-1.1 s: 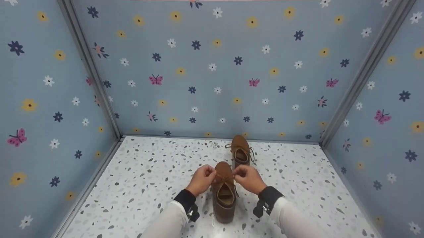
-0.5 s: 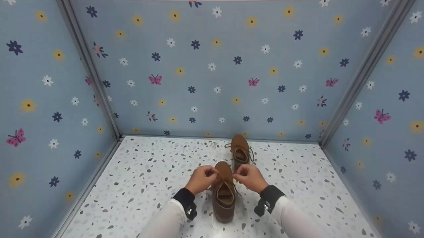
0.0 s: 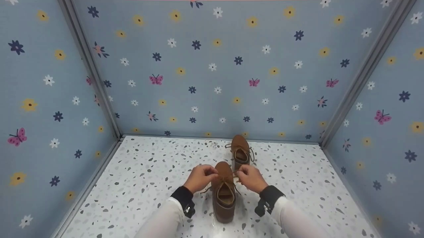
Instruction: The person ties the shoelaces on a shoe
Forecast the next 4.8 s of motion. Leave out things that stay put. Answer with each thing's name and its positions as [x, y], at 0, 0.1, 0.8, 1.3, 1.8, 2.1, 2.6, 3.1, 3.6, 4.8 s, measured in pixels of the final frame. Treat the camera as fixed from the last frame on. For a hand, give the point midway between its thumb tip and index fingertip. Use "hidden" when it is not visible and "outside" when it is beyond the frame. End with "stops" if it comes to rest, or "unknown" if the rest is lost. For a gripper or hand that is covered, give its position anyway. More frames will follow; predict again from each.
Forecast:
left hand: [213, 171] [213, 171] [211, 172] [209, 172] [206, 172] [204, 173] [200, 176] [198, 179] [201, 180] [215, 199]
right hand: [234, 171] [235, 171] [240, 175] [242, 173] [243, 173] [244, 174] [246, 176] [246, 177] [244, 182] [228, 200]

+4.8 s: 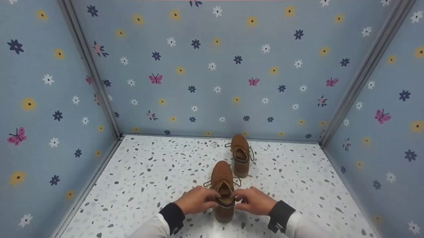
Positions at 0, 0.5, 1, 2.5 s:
brown suede shoe: [224, 190] [224, 190] [219, 183] [214, 152]
brown shoelace: [223, 179] [223, 179] [219, 173] [214, 144]
left hand: [215, 198] [216, 200] [213, 194] [207, 157]
right hand: [228, 200] [225, 202] [223, 194] [215, 157]

